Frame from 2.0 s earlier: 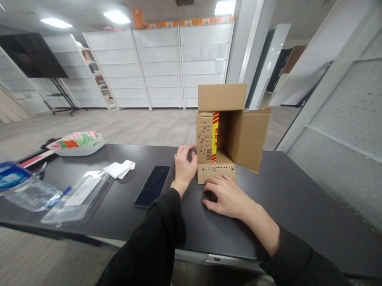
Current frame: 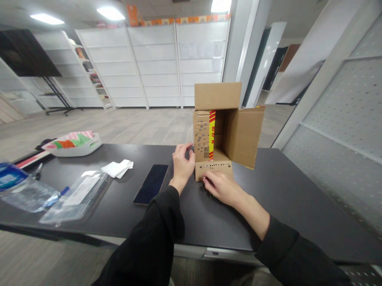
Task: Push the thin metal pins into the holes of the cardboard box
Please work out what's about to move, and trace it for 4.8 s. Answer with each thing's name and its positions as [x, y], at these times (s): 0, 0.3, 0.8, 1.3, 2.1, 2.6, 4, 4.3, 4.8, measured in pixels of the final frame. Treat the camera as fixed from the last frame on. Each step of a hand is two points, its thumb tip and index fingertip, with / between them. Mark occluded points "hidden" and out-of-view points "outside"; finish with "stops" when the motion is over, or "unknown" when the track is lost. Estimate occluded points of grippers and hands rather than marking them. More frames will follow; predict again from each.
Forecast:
thin metal pin: [205, 184] [205, 182] [207, 171] [207, 167] stops
right hand: [204, 180]/[203, 182] [205, 181]/[202, 182] [207, 172]/[204, 174] [210, 168]/[206, 169] [211, 167]/[207, 167] [211, 167]/[207, 167] [210, 165]/[206, 163] [212, 164]/[206, 160] [212, 166]/[208, 167]

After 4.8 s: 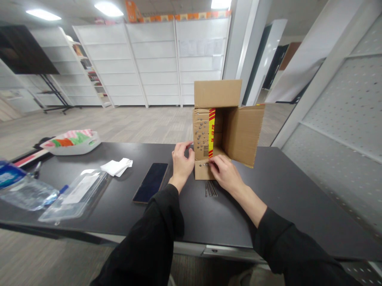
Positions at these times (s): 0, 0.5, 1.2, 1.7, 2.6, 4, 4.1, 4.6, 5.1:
right hand: [212, 164]/[208, 165] [212, 165]/[209, 167] [211, 166]/[209, 167] [212, 166]/[210, 167] [212, 166]/[210, 168] [210, 183]/[207, 183] [209, 183]/[206, 183] [208, 183]/[206, 184] [207, 185]/[205, 185]

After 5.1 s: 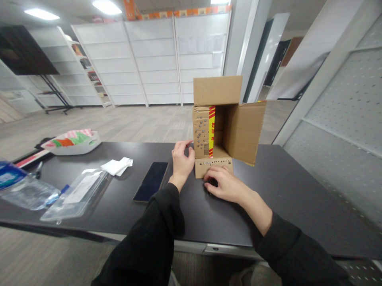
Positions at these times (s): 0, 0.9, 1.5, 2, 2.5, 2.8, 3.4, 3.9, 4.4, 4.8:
thin metal pin: hidden hidden hidden hidden [206, 187] [207, 182] [212, 162] stops
right hand: [207, 184]/[205, 183] [206, 197]/[204, 182] [205, 195]/[203, 182] [204, 192]/[203, 184] [204, 184]/[205, 187] [205, 178]/[208, 187] [215, 160]/[213, 167] [219, 157]/[216, 163] [218, 158]/[214, 162] [215, 161]/[212, 163]

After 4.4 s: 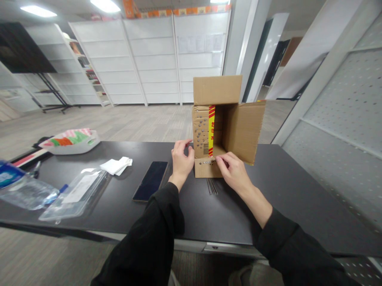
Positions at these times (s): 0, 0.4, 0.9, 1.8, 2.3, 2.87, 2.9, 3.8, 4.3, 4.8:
right hand: [217, 158]/[214, 162] [215, 160]/[211, 163] [213, 162]/[210, 163] [211, 162]/[210, 163] [212, 162]/[210, 163] [214, 164]/[212, 165] [214, 164]/[213, 165] [215, 164]/[213, 165] [214, 164]/[212, 166] [212, 170]/[210, 171]

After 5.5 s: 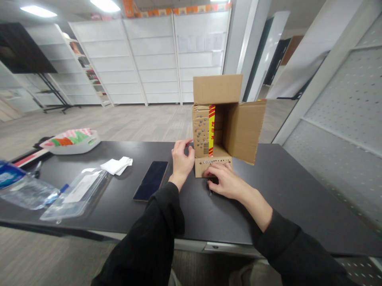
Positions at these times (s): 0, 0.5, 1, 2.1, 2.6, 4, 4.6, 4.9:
thin metal pin: hidden [207, 188] [204, 188] [203, 186] [203, 185] [206, 180] [215, 162] [217, 159]
right hand: [210, 181]/[206, 179] [207, 182]/[206, 180] [204, 182]/[205, 181] [201, 194]/[204, 183] [201, 194]/[205, 184] [209, 175]/[209, 182] [219, 160]/[216, 167] [224, 156]/[219, 160]

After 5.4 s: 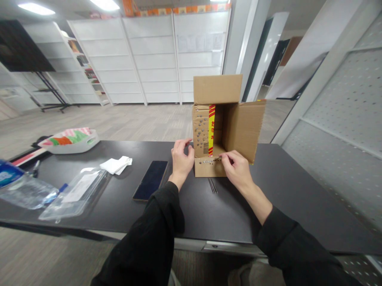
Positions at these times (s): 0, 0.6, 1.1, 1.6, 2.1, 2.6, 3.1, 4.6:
right hand: [223, 155]/[218, 159] [218, 157]/[214, 161] [216, 158]/[213, 161] [215, 159]/[212, 161] [214, 160]/[212, 162] [214, 160]/[212, 161] [215, 161]/[211, 162] [212, 165]/[208, 166]

